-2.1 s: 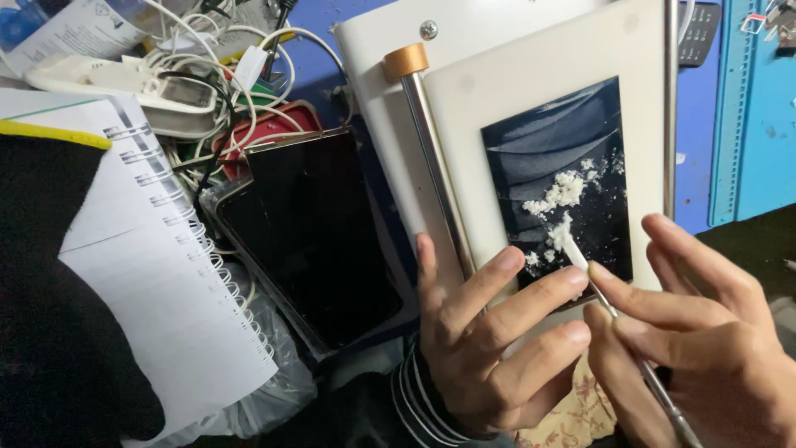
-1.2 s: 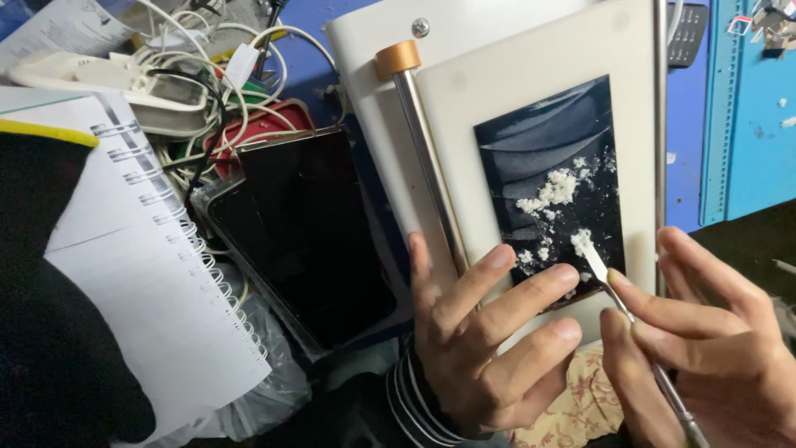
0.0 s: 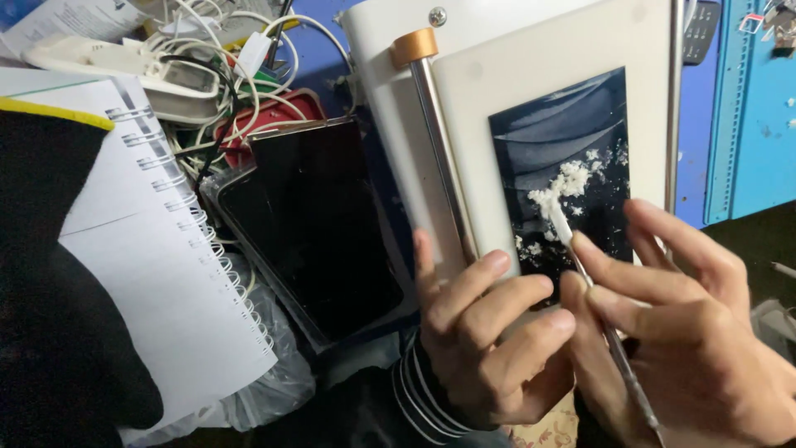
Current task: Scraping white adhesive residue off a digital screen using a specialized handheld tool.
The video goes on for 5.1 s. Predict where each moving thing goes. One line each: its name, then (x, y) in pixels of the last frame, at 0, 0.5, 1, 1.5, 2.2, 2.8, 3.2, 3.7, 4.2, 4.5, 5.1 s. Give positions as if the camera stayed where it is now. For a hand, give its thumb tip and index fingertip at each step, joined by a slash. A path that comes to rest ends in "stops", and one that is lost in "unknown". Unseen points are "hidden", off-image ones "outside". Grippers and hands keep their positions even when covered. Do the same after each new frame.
metal scraper tool with flat blade: (606, 326) (611, 352) (601, 352) (598, 328) (592, 339) (593, 359) (595, 365) (594, 363) (593, 336) (588, 337) (585, 338)
left hand: (581, 326)/(558, 316) (579, 329)/(538, 326) (578, 318)/(536, 325) (583, 329)/(537, 326) (576, 333)/(532, 326) (573, 329)/(532, 330) (575, 328)/(536, 330) (571, 324)/(529, 325) stops
right hand: (579, 308)/(617, 310) (585, 353)/(628, 361) (574, 354)/(615, 360) (562, 303)/(619, 332) (560, 320)/(603, 354) (558, 341)/(607, 363) (571, 346)/(617, 355) (561, 347)/(603, 363) (563, 315)/(608, 332) (558, 320)/(610, 332) (551, 322)/(587, 346)

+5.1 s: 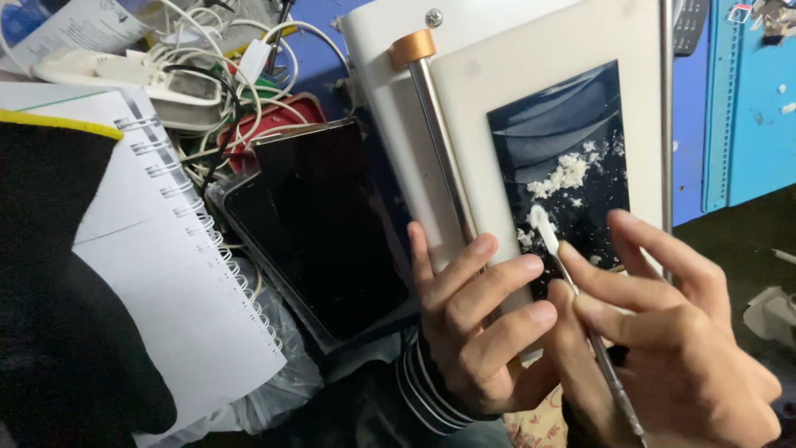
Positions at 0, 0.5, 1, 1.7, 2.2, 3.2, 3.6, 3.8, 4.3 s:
metal scraper tool with flat blade: (591, 330) (600, 350) (594, 339) (597, 346) (603, 340) (602, 332) (605, 319) (621, 328) (615, 328)
right hand: (557, 315)/(593, 337) (570, 356)/(610, 368) (562, 328)/(600, 342) (581, 334)/(618, 343) (581, 333)/(616, 347) (578, 322)/(618, 317) (580, 298)/(620, 296) (598, 302)/(643, 295) (592, 298)/(643, 294)

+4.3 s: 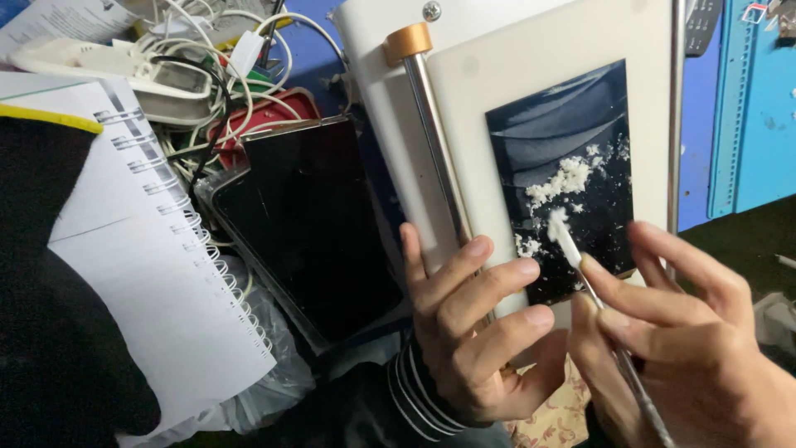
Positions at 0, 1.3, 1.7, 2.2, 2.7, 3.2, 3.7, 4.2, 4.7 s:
metal scraper tool with flat blade: (614, 339) (610, 341) (620, 351) (630, 348) (634, 349) (654, 348) (650, 344) (631, 349) (645, 348)
left hand: (577, 324)/(536, 316) (580, 324)/(530, 312) (566, 318)/(534, 313) (564, 319)/(542, 308) (563, 318)/(539, 309) (561, 316)/(536, 311) (560, 317)/(532, 312) (572, 321)/(535, 309) (575, 324)/(540, 316)
right hand: (591, 306)/(644, 305) (583, 319)/(622, 312) (596, 333)/(620, 340) (607, 338)/(662, 339) (609, 338)/(657, 346) (631, 339)/(643, 344) (620, 331)/(664, 326) (589, 325)/(637, 335) (610, 332)/(668, 332)

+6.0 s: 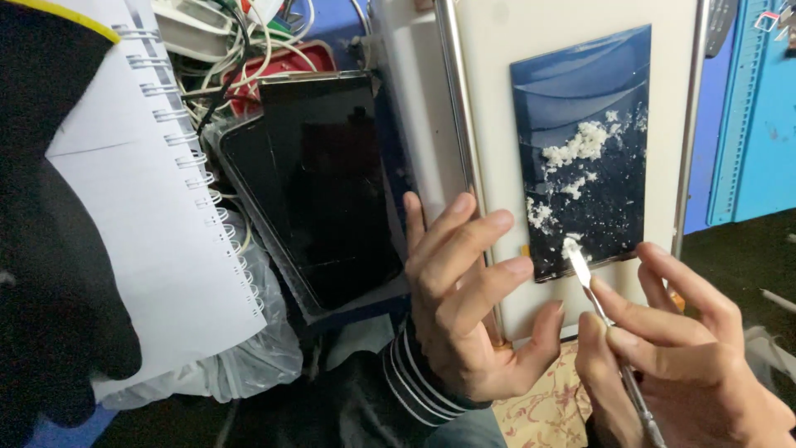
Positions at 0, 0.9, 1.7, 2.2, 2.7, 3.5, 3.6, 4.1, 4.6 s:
metal scraper tool with flat blade: (617, 348) (596, 343) (591, 342) (587, 318) (589, 329) (588, 330) (581, 315) (584, 309) (585, 321)
left hand: (559, 297)/(517, 267) (559, 303)/(505, 262) (553, 299)/(507, 267) (557, 298)/(500, 271) (558, 294)/(512, 287) (550, 296)/(510, 289) (550, 287)/(503, 285) (556, 287)/(507, 283) (552, 291)/(517, 282)
right hand: (594, 334)/(635, 336) (571, 332)/(622, 321) (564, 326)/(614, 326) (550, 306)/(603, 309) (558, 318)/(609, 310) (569, 310)/(618, 297) (552, 293)/(607, 292) (547, 297)/(590, 318) (553, 309)/(606, 302)

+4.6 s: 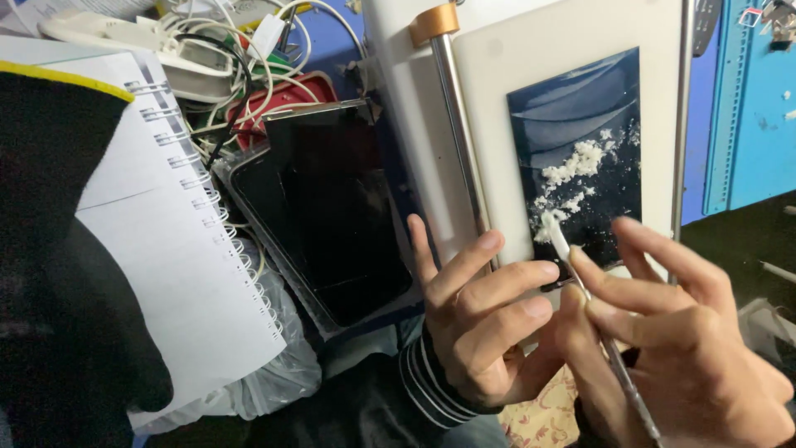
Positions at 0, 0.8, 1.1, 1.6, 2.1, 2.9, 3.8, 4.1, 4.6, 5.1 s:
metal scraper tool with flat blade: (604, 333) (612, 336) (612, 337) (610, 321) (614, 319) (611, 327) (612, 325) (611, 316) (609, 314) (605, 323)
right hand: (572, 321)/(624, 316) (587, 313)/(639, 316) (589, 313)/(641, 318) (584, 300)/(635, 303) (583, 294)/(630, 296) (580, 308)/(630, 302) (586, 298)/(624, 281) (581, 294)/(617, 299) (581, 298)/(618, 296) (568, 311)/(610, 321)

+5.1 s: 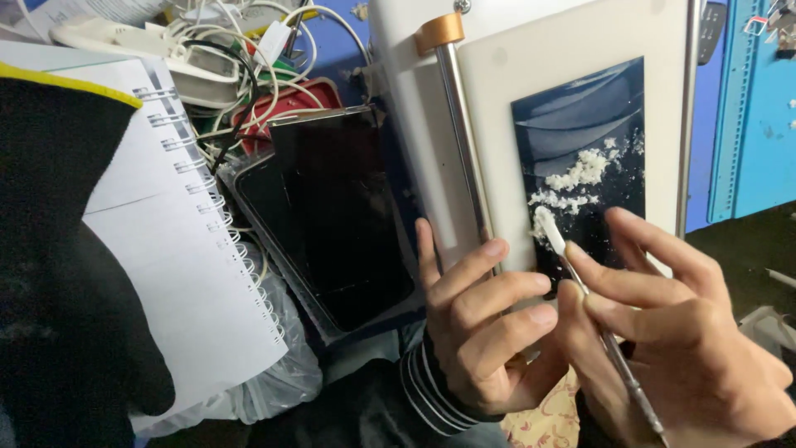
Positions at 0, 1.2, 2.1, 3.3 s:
metal scraper tool with flat blade: (603, 330) (600, 348) (595, 346) (593, 330)
left hand: (579, 322)/(533, 314) (573, 322)/(536, 315) (571, 315)/(529, 314) (565, 298)/(520, 314)
right hand: (567, 318)/(608, 328) (573, 344)/(615, 340) (574, 324)/(627, 317) (559, 319)/(612, 309)

